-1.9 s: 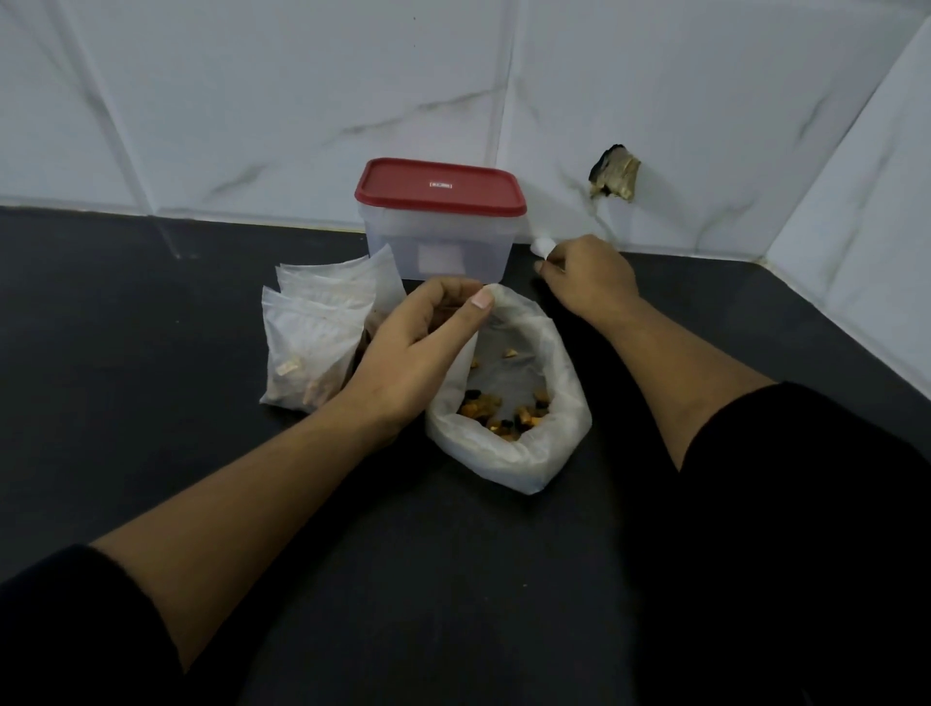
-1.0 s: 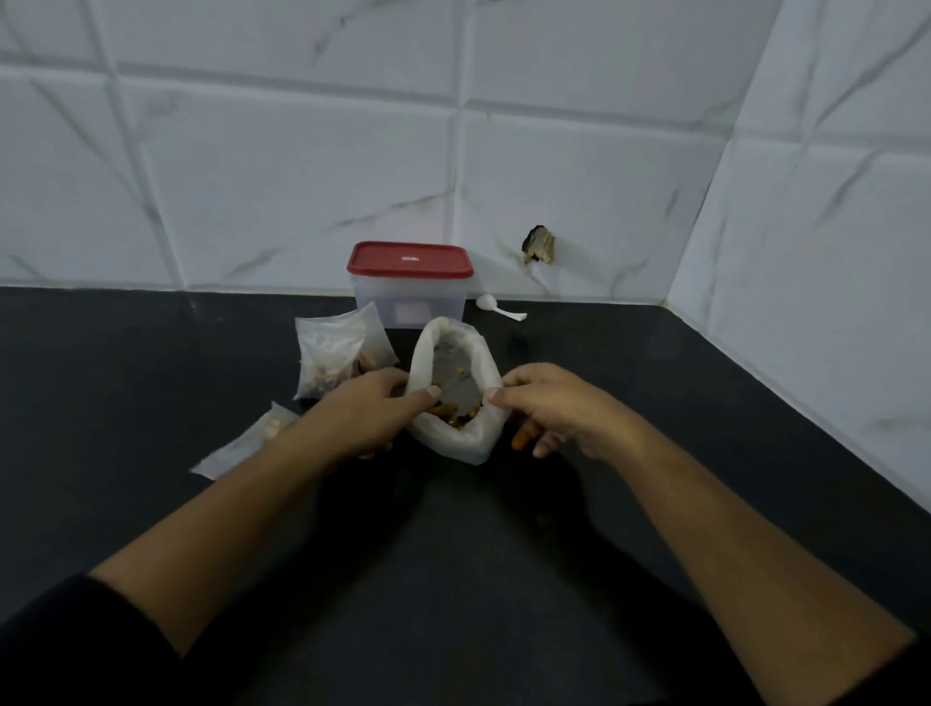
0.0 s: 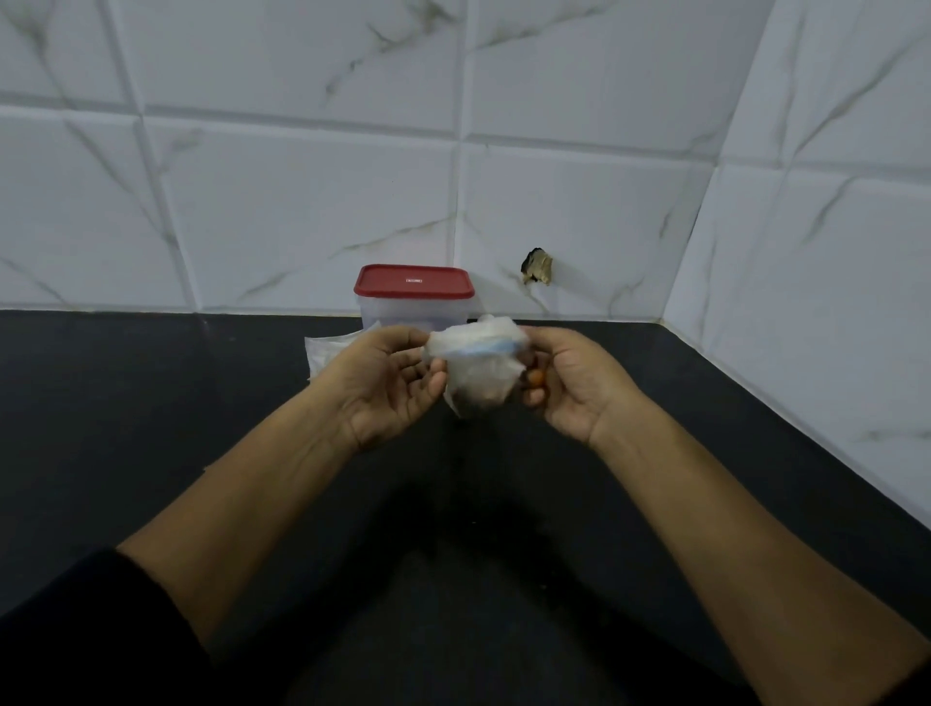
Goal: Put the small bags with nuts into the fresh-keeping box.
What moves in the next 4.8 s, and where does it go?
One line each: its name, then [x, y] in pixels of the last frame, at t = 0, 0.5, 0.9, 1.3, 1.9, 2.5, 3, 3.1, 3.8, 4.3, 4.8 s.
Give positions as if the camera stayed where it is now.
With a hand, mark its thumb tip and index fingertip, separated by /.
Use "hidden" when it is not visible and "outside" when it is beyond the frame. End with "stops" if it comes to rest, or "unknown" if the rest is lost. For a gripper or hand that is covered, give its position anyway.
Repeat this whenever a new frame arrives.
large zip bag with blue seal: [477, 367] [465, 430] [462, 434] [466, 434] [471, 422] [467, 403] [472, 397] [471, 399] [477, 395] [476, 385] [484, 396]
left hand: [433, 342]/[447, 352] [426, 406]/[425, 404] [443, 374]/[447, 384] [448, 390]/[445, 390] [427, 405]/[437, 420] [415, 405]/[396, 372] [425, 354]/[435, 368] [433, 361]/[441, 371] [417, 361]/[420, 392] [422, 384]/[420, 379] [432, 356]/[442, 360]
right hand: [501, 342]/[494, 352] [509, 388]/[495, 378] [500, 387]/[490, 393] [495, 393]/[492, 384] [528, 413]/[512, 420] [530, 404]/[526, 389] [507, 364]/[498, 370] [504, 369]/[490, 373] [536, 372]/[530, 390] [548, 395]/[548, 378] [528, 366]/[518, 366]

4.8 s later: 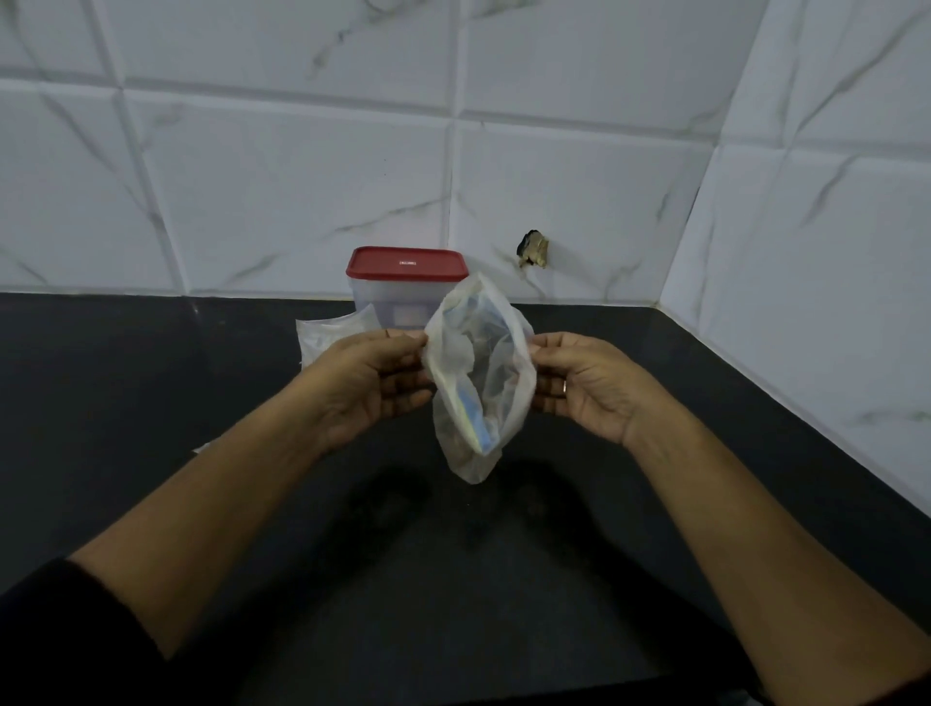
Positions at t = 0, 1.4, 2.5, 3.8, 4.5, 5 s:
large zip bag with blue seal: [479, 378] [470, 369] [463, 374] [475, 350] [478, 381] [470, 362]
left hand: [425, 338]/[435, 343] [426, 358]/[427, 349] [403, 287]/[414, 314] [403, 292]/[393, 290] [560, 326]/[528, 283] [528, 253]/[508, 274]
right hand: [523, 348]/[513, 349] [533, 362]/[528, 349] [515, 366]/[507, 355] [555, 331]/[566, 313] [551, 274]/[550, 280] [544, 385]/[548, 374]

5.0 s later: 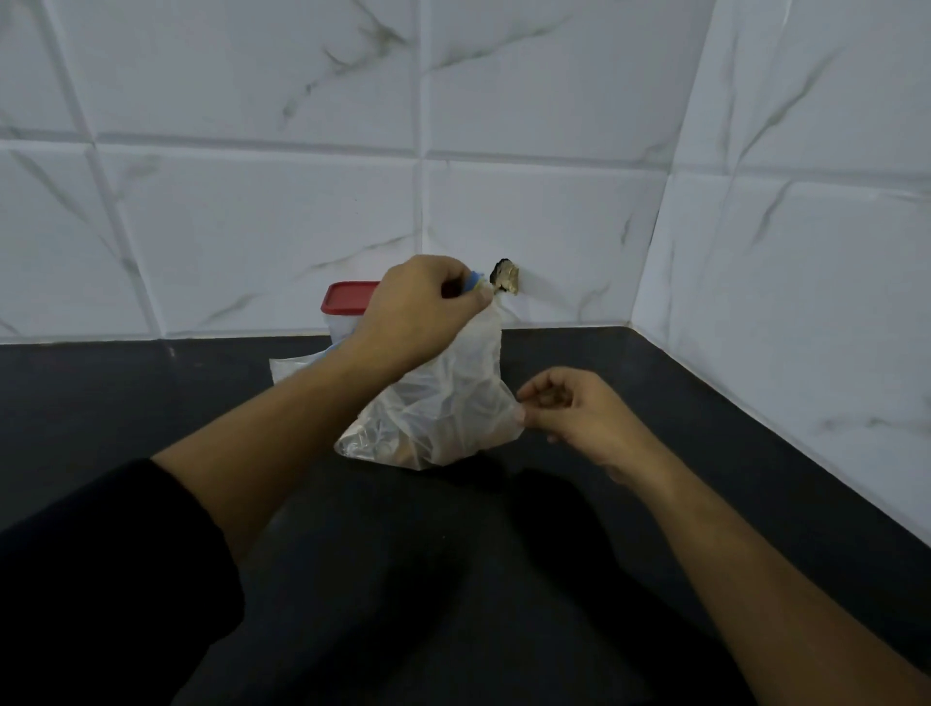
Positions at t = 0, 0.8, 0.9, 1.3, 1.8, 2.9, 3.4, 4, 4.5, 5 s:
large zip bag with blue seal: [441, 393] [439, 363] [440, 366] [449, 368] [456, 358] [494, 337] [522, 336] [528, 325] [496, 338] [476, 322]
left hand: [489, 287]/[472, 307] [444, 216]/[433, 239] [452, 221]/[439, 241] [491, 259]/[487, 223] [436, 299]/[421, 291] [399, 283]/[390, 270] [395, 367]/[400, 365] [377, 385]/[382, 379] [409, 198]/[406, 199] [397, 197]/[398, 200]
right hand: [515, 412]/[519, 400] [542, 419]/[545, 424] [544, 424]/[546, 426] [521, 251]/[511, 259] [548, 229]/[551, 230] [482, 200]/[485, 200] [510, 200]/[513, 202] [529, 177]/[523, 162] [508, 276]/[498, 243] [557, 220]/[556, 213]

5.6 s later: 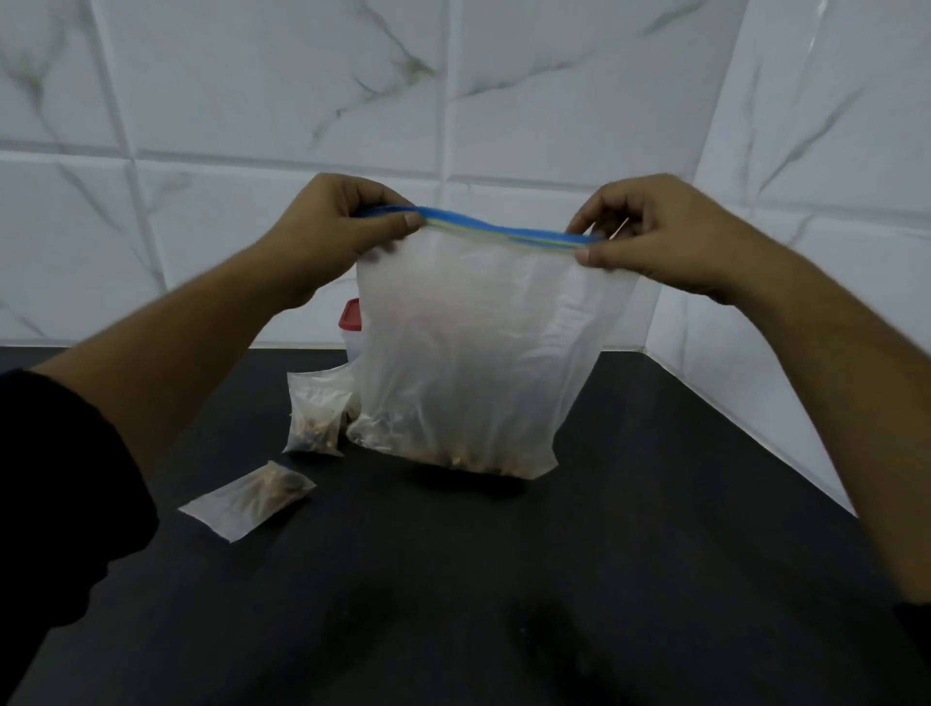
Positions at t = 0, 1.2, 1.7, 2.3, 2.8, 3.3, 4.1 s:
large zip bag with blue seal: [477, 345] [516, 474] [513, 474] [512, 466] stops
left hand: [418, 220]/[421, 224] [442, 542]/[455, 539] [447, 550]/[447, 544] [454, 525]/[457, 523] [455, 524]/[458, 523] [456, 515]/[463, 511] [464, 491]/[470, 479]
right hand: [575, 264]/[569, 248] [575, 558]/[574, 561] [569, 553]/[575, 561] [564, 539]/[567, 549] [563, 532]/[566, 542] [562, 523]/[562, 534] [563, 517]/[562, 527]

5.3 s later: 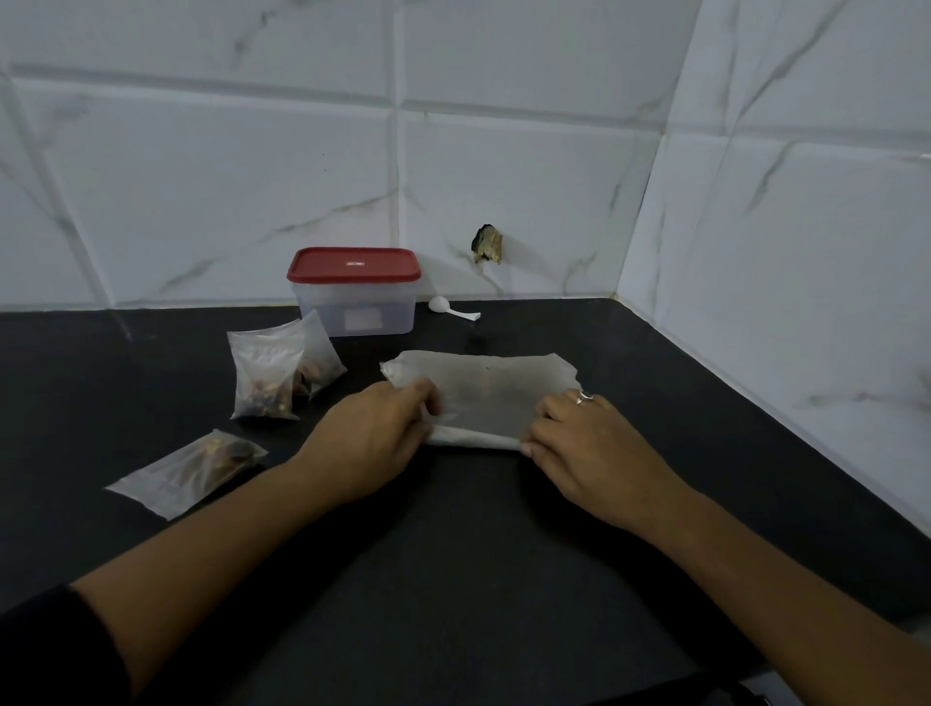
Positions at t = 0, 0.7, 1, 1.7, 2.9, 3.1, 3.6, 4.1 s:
large zip bag with blue seal: [483, 400] [480, 395] [478, 394] [478, 390] [457, 362] [453, 406] [458, 467] [456, 463]
left hand: [433, 420]/[440, 410] [432, 411]/[439, 403] [428, 410]/[439, 404] [431, 395]/[435, 392] [400, 309]/[392, 316] [400, 375]/[397, 380] [391, 461]/[406, 470] [411, 489]/[410, 482]
right hand: [527, 442]/[532, 451] [526, 432]/[531, 438] [533, 418]/[532, 423] [531, 404]/[527, 412] [520, 324]/[512, 319] [514, 385]/[507, 384] [510, 500]/[508, 475] [506, 490]/[510, 475]

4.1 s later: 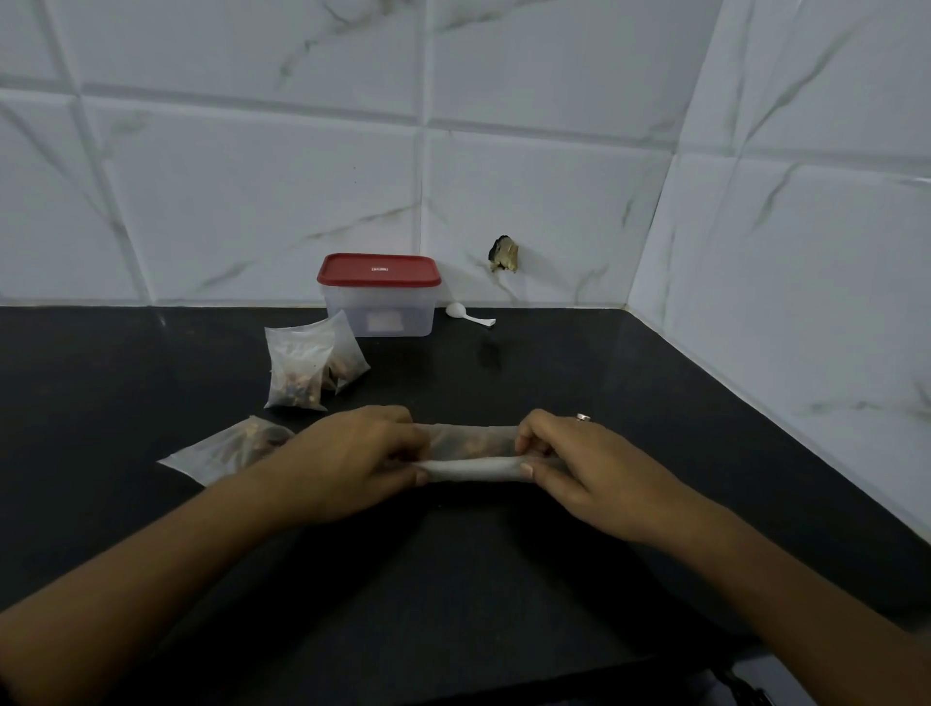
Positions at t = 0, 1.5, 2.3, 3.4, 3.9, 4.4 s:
large zip bag with blue seal: [473, 454] [505, 383] [559, 388] [559, 400] stops
clear plastic box: [381, 311] [381, 311] [381, 311] [381, 308] [441, 343] [450, 423]
red box lid: [380, 269] [380, 269] [380, 269] [377, 264] [442, 279] [449, 359]
left hand: [432, 473]/[430, 468] [466, 363]/[474, 343] [526, 363]/[524, 344] [338, 234]/[349, 268] [358, 246]/[386, 277] [398, 406]/[369, 332]
right hand: [519, 478]/[524, 464] [540, 403]/[550, 404] [553, 408]/[577, 387] [416, 267]/[424, 262] [500, 292]/[505, 275] [513, 389]/[512, 344]

